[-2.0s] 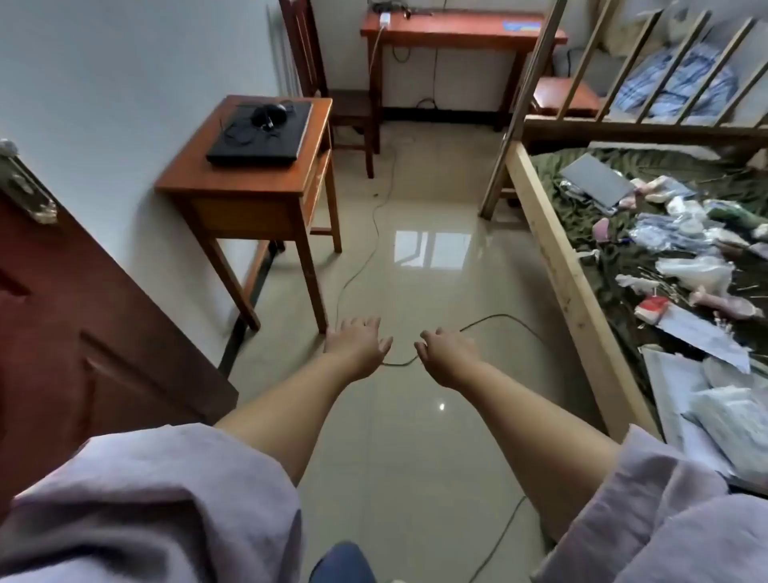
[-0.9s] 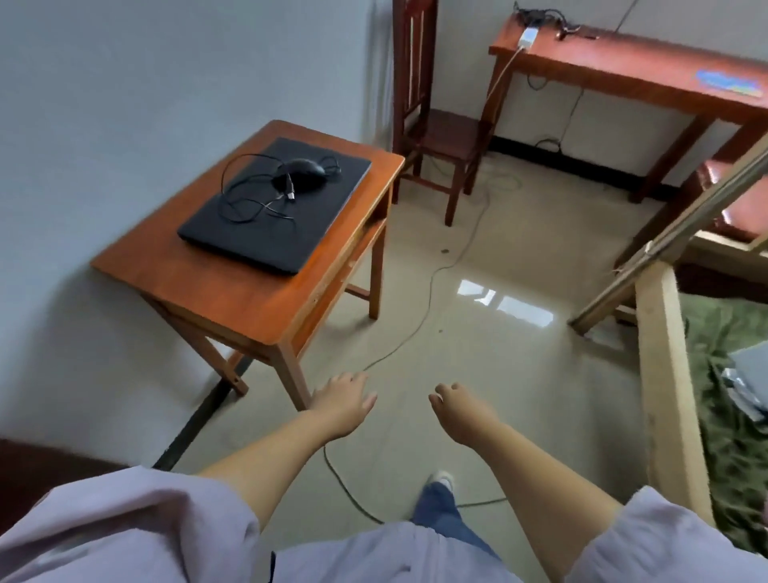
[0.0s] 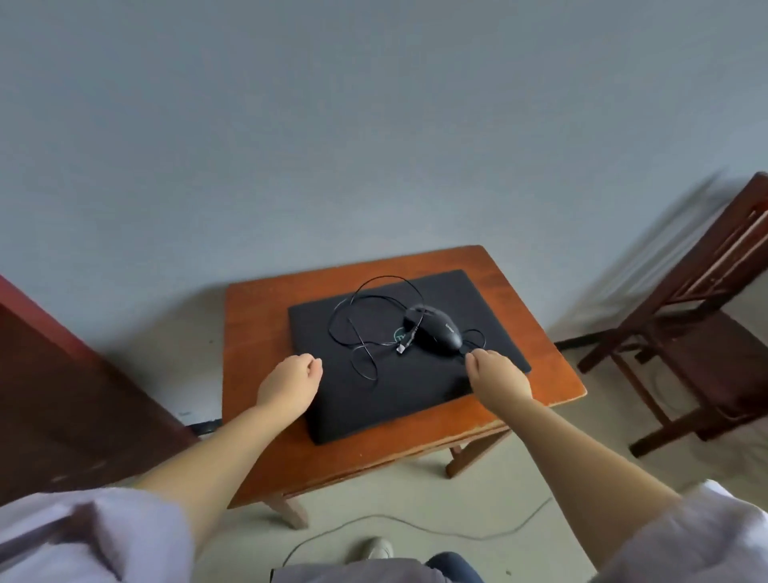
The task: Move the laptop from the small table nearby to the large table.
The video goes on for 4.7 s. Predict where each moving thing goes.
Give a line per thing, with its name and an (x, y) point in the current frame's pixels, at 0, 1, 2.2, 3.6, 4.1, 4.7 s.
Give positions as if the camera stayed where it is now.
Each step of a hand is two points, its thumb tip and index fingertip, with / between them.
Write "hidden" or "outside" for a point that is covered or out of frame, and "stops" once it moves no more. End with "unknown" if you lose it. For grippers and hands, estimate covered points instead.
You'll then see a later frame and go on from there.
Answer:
black laptop: (402, 355) (417, 363) outside outside outside outside
black wired mouse: (433, 328) (433, 328) outside outside outside outside
left hand: (314, 357)/(309, 381) (318, 332)/(300, 363) outside outside outside outside
right hand: (473, 356)/(476, 376) (504, 308)/(503, 339) outside outside outside outside

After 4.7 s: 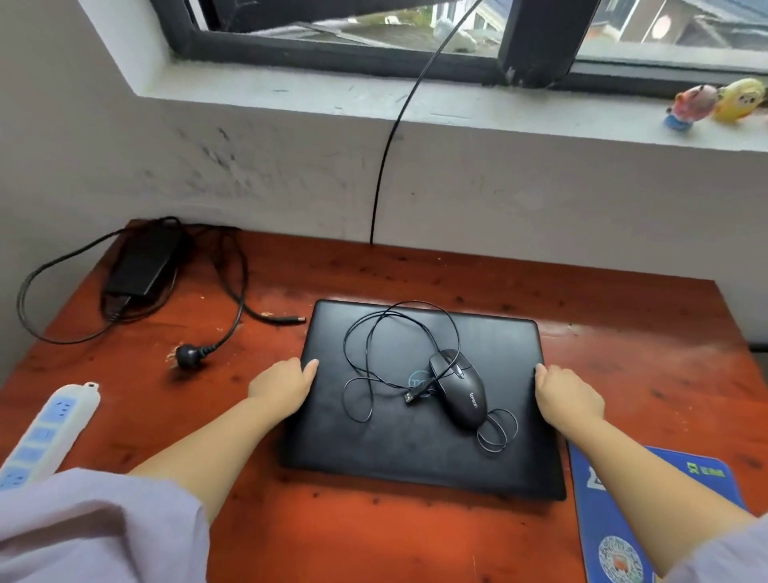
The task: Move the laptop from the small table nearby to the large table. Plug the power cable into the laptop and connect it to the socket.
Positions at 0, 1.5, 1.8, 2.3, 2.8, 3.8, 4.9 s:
black laptop: (425, 397) (383, 367) stops
black laptop power cable with adapter: (192, 264) (218, 250) (215, 246) stops
left hand: (312, 357)/(294, 376) (285, 306)/(292, 305) (285, 303)/(293, 304) stops
right hand: (546, 368)/(551, 374) (332, 275)/(345, 298) (332, 270)/(346, 293) stops

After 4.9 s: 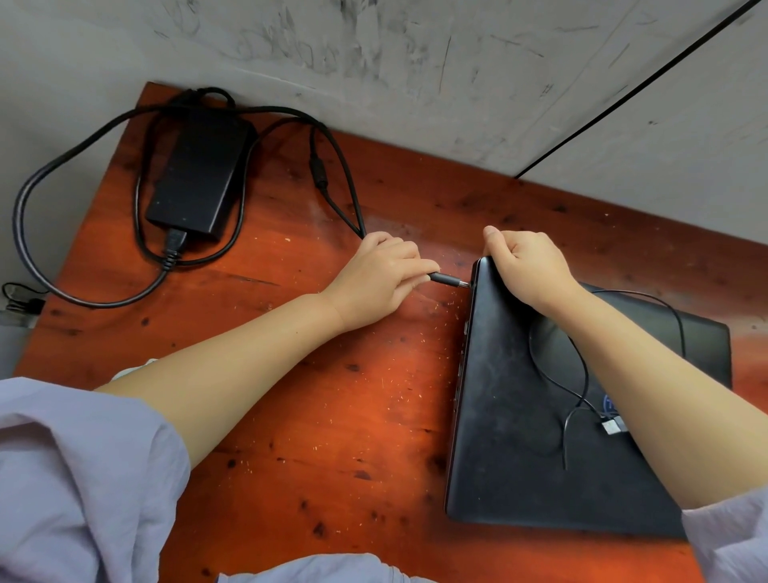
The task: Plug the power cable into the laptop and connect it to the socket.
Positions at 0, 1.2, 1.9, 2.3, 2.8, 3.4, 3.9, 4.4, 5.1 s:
black laptop: (588, 403) (591, 402) (593, 396) (591, 398) (577, 396) (549, 378) stops
black laptop power cable with adapter: (318, 172) (325, 175) (329, 177) (340, 175) (323, 179) (307, 189) (307, 191) (180, 193) (197, 215)
left hand: (422, 273)/(430, 268) (435, 270)/(440, 261) (444, 270)/(452, 260) (457, 272)/(456, 266) (432, 287)/(423, 278) (378, 352)/(391, 326) (166, 432)/(103, 397) (164, 431)/(112, 417) (155, 427)/(107, 411)
right hand: (489, 225)/(505, 264) (493, 222)/(511, 263) (496, 219)/(510, 258) (493, 221)/(520, 260) (465, 250)/(483, 281) (439, 299)/(426, 292) (281, 319)/(282, 331) (120, 381)/(96, 395) (90, 402)/(87, 397)

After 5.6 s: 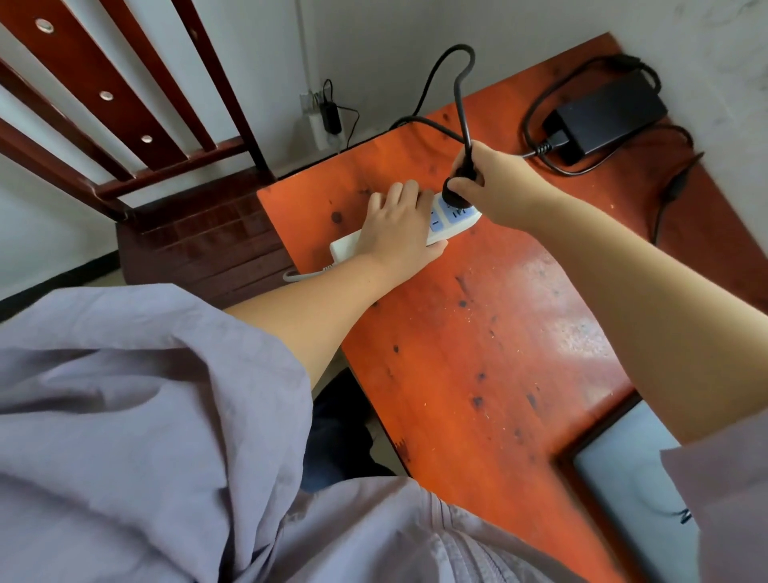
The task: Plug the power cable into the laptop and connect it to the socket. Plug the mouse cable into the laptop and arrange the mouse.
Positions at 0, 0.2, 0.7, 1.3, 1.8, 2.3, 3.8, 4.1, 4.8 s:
black laptop: (636, 493) (636, 493) (636, 493) (636, 493) (636, 493) (636, 493) (636, 493) (626, 474) (715, 523)
black laptop power cable with adapter: (534, 144) (534, 142) (549, 139) (713, 215) stops
left hand: (443, 237)/(423, 195) (442, 235)/(423, 194) (443, 238)/(426, 194) (630, 369)/(653, 349) (740, 567)/(739, 519) outside outside outside outside
right hand: (452, 177)/(456, 174) (452, 185)/(452, 181) (453, 203)/(456, 191) (759, 474)/(747, 453) (754, 579)/outside outside outside outside outside

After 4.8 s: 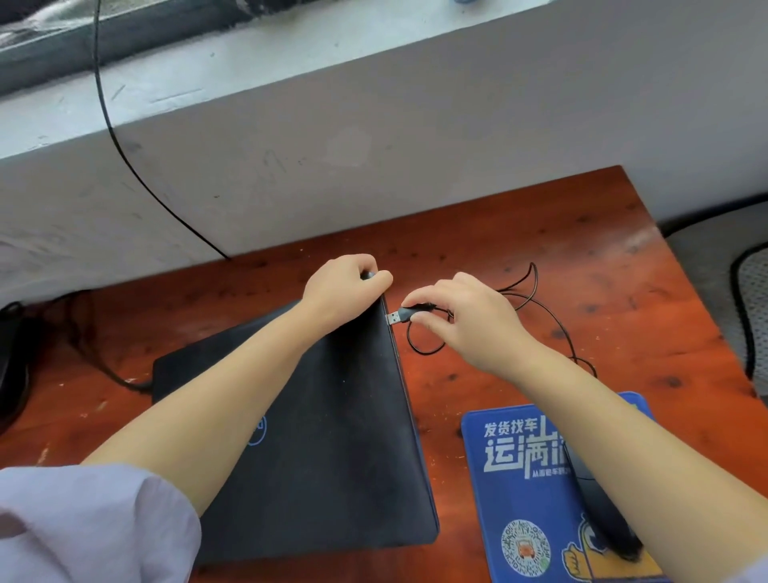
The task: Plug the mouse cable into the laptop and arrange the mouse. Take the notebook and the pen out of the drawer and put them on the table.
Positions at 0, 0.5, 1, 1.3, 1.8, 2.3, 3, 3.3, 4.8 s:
black laptop: (288, 427) (290, 428) (292, 432) (298, 427) (306, 427) (319, 435) stops
left hand: (382, 273)/(371, 291) (384, 276)/(375, 292) (391, 282)/(380, 296) (400, 291)/(386, 303) (403, 300)/(392, 309) (394, 360)/(391, 334) outside outside outside
right hand: (413, 311)/(403, 300) (410, 311)/(402, 299) (411, 324)/(402, 309) (414, 322)/(408, 301) (458, 291)/(449, 287) (476, 367)/(468, 339) outside outside outside

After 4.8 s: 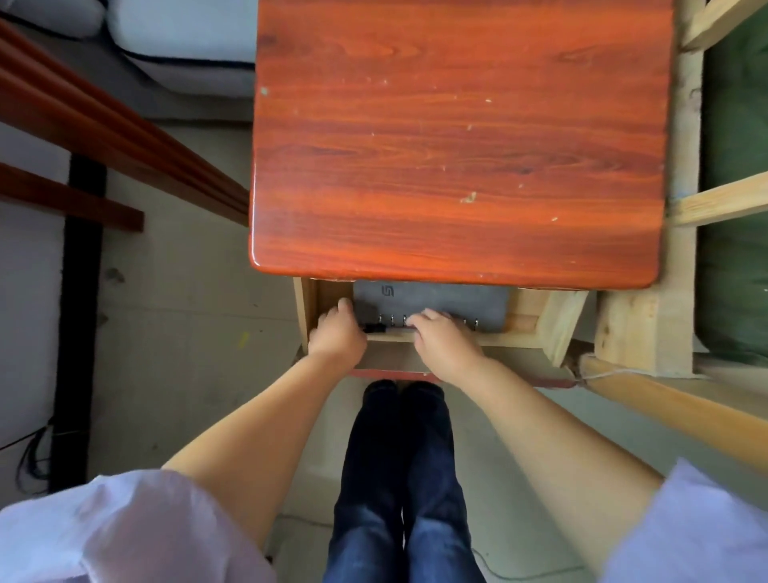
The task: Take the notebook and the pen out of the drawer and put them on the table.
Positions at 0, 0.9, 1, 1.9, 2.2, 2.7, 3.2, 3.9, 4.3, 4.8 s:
wooden drawer: (434, 343) (434, 343) (434, 343) (434, 343) (433, 355) (462, 309) hidden hidden hidden hidden
gray ring-bound notebook: (432, 302) (432, 308) (434, 308) (375, 456) (410, 432) (423, 364) (394, 404) hidden hidden outside
silver and black pen: (384, 327) (522, 345) (530, 345) (532, 440) (490, 423) (505, 369) (568, 350) hidden hidden outside
left hand: (353, 329)/(348, 311) (370, 292)/(344, 274) (372, 279)/(349, 275) (342, 447)/(335, 443) (382, 423)/(390, 417) (391, 363)/(409, 349) (382, 373)/(362, 367) unknown
right hand: (421, 329)/(411, 322) (503, 310)/(507, 309) (502, 301)/(507, 306) (522, 416)/(518, 391) (500, 407)/(497, 375) (522, 352)/(520, 315) (549, 307)/(533, 284) unknown

